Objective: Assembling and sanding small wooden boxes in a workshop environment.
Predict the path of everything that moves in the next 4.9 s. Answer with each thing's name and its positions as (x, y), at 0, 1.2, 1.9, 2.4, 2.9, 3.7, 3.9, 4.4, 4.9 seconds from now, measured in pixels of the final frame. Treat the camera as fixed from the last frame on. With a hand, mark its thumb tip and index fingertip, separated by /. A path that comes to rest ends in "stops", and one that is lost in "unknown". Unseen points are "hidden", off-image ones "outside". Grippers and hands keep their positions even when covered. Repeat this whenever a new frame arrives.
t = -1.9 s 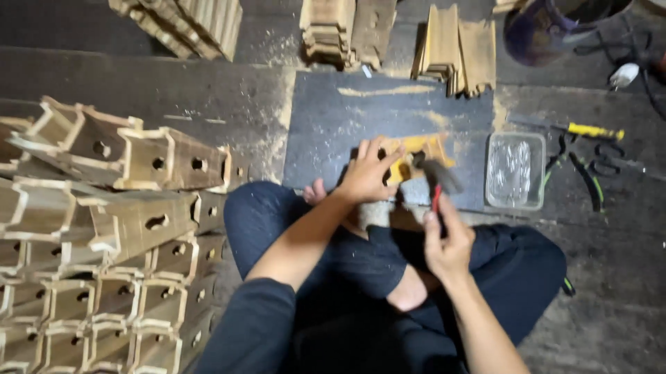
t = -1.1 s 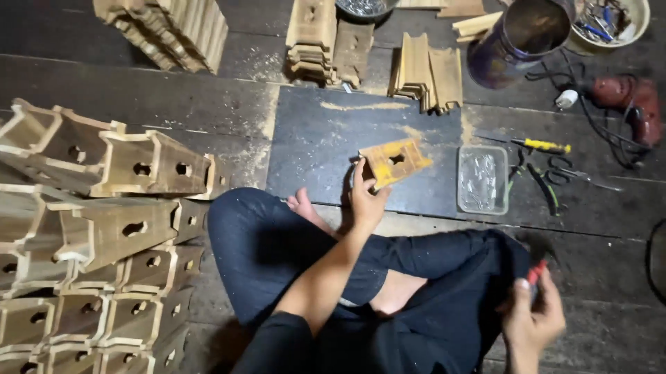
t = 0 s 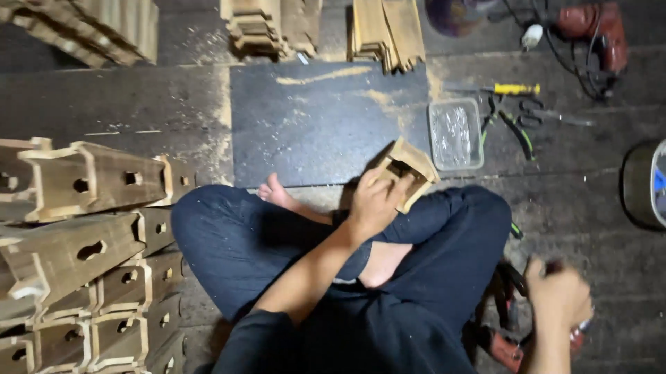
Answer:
yellow-stained wooden box with keyhole cutouts: (404, 175) (379, 141) stops
left hand: (396, 188)/(410, 175) (369, 171)/(350, 152) (364, 171)/(365, 124) (369, 174)/(360, 129) (369, 174)/(364, 127) (370, 170)/(367, 126) (373, 170)/(373, 129) stops
right hand: (536, 258)/(549, 271) (460, 137)/(461, 134) (466, 136)/(463, 126) (469, 133)/(472, 135) (395, 152)/(395, 151) (389, 151)/(387, 156) (396, 153)/(395, 154) (427, 138)/(427, 140) (421, 150)/(435, 140)

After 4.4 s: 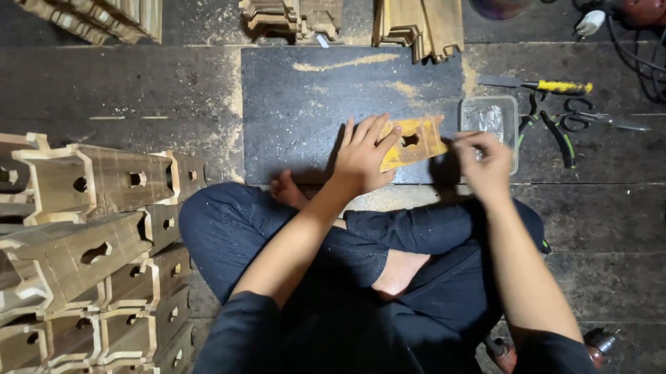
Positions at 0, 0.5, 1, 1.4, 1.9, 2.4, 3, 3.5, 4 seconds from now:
right hand: (459, 142)/(459, 145) (452, 157)/(469, 147) (480, 147)/(475, 144) (493, 143)/(492, 140) (429, 153)/(429, 153) (424, 154)/(423, 154) (424, 155)/(425, 158) (426, 158)/(428, 159) (422, 154)/(419, 158)

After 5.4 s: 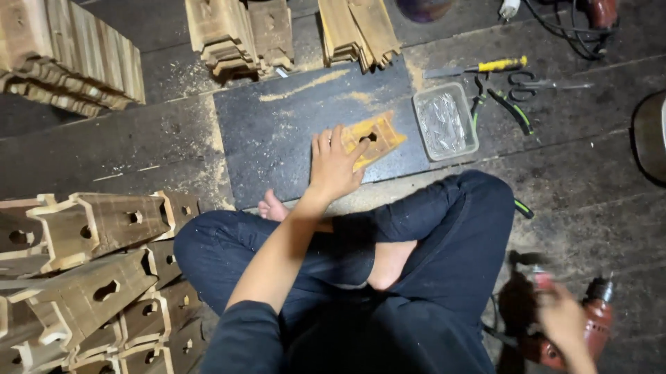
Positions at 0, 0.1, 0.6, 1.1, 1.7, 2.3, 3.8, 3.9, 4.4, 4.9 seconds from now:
yellow-stained wooden box with keyhole cutouts: (370, 140) (371, 139) (366, 140) (368, 139) (366, 138) (366, 139) (356, 168) (354, 165) (346, 149) (347, 149)
claw hammer with red and black handle: (541, 278) (579, 267) (403, 163) (419, 158) (413, 161) (412, 165) (494, 284) (494, 284) (494, 284) hidden
left hand: (361, 171)/(367, 141) (361, 169)/(368, 140) (364, 171)/(367, 145) (363, 171)/(365, 146) (363, 170)/(365, 144) (363, 170)/(364, 146) (354, 170)/(349, 123) (356, 168)/(353, 123) (353, 172)/(311, 136) (352, 173)/(299, 146)
right hand: (543, 287)/(544, 286) (565, 272)/(570, 258) (403, 178)/(406, 162) (418, 176)/(423, 158) (412, 178)/(416, 161) (415, 182)/(415, 168) (457, 141)/(462, 126) (438, 143)/(433, 125) (444, 115)/(447, 114) (393, 140)/(394, 140)

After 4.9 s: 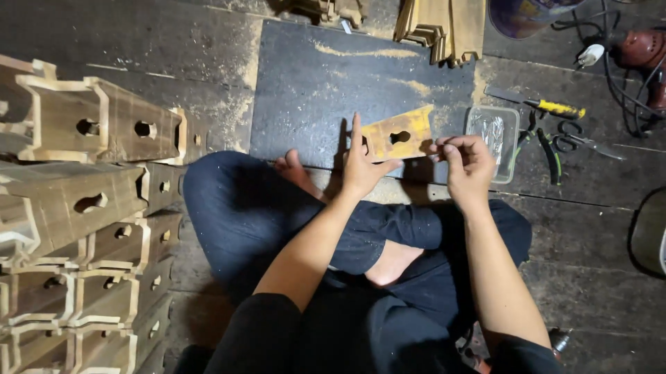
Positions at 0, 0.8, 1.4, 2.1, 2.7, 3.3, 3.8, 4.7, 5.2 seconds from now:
yellow-stained wooden box with keyhole cutouts: (399, 136) (396, 139) (402, 134) (397, 126) (401, 123) (402, 118) (399, 109) (399, 106) (395, 109)
claw hammer with red and black handle: hidden hidden hidden hidden hidden hidden hidden (388, 114) (416, 109)
left hand: (395, 162)/(347, 114) (400, 166)/(369, 118) (401, 158)/(381, 105) (404, 146)/(368, 97) (383, 112)/(351, 84) (387, 152)/(381, 126) (359, 116)/(364, 101) (362, 119)/(363, 108) (361, 116)/(359, 110)
right hand: (451, 144)/(451, 145) (432, 157)/(431, 145) (427, 157)/(437, 135) (419, 150)/(425, 150) (415, 152)/(426, 137) (477, 212)/(493, 203) (471, 307)/(477, 304) (394, 131)/(390, 121) (419, 129)/(418, 112)

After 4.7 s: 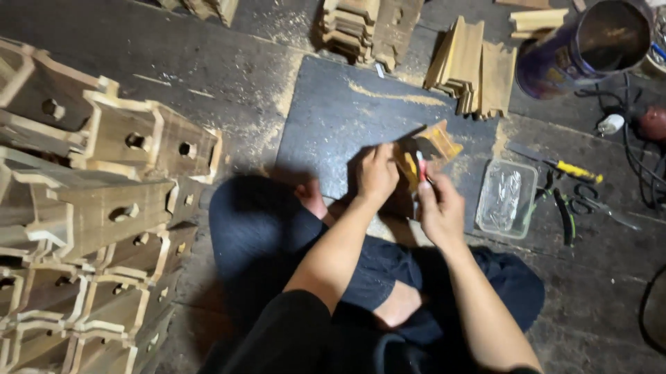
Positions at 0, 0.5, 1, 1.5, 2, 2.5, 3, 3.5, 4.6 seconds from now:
yellow-stained wooden box with keyhole cutouts: (427, 154) (422, 156) (426, 154) (426, 155) (425, 156) (420, 157) (423, 161) (430, 182) (404, 188)
claw hammer with red and black handle: (421, 166) (450, 166) (428, 166) (420, 167) (428, 174) (442, 168) (549, 284) (494, 363) (487, 359)
left hand: (389, 160)/(392, 151) (389, 158)/(387, 152) (389, 159)/(392, 149) (388, 158)/(390, 148) (387, 159)/(391, 150) (388, 158)/(389, 151) (386, 168)/(400, 151) (401, 195)/(407, 169) (383, 195)/(384, 164)
right hand: (424, 182)/(420, 171) (448, 183)/(449, 166) (428, 179)/(426, 166) (423, 178)/(415, 175) (429, 186)/(425, 174) (443, 183)/(441, 170) (544, 290)/(550, 279) (486, 356)/(493, 350) (503, 210)/(502, 205)

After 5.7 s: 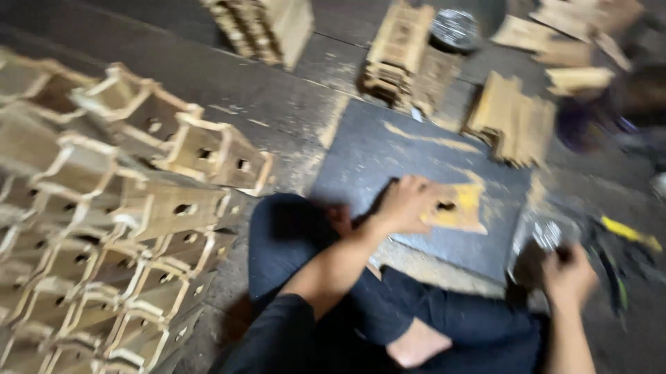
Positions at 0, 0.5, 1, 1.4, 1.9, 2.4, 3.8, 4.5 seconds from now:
left hand: (426, 228)/(448, 192) (439, 235)/(446, 185) (441, 228)/(459, 188) (434, 236)/(446, 193) (434, 233)/(447, 190) stops

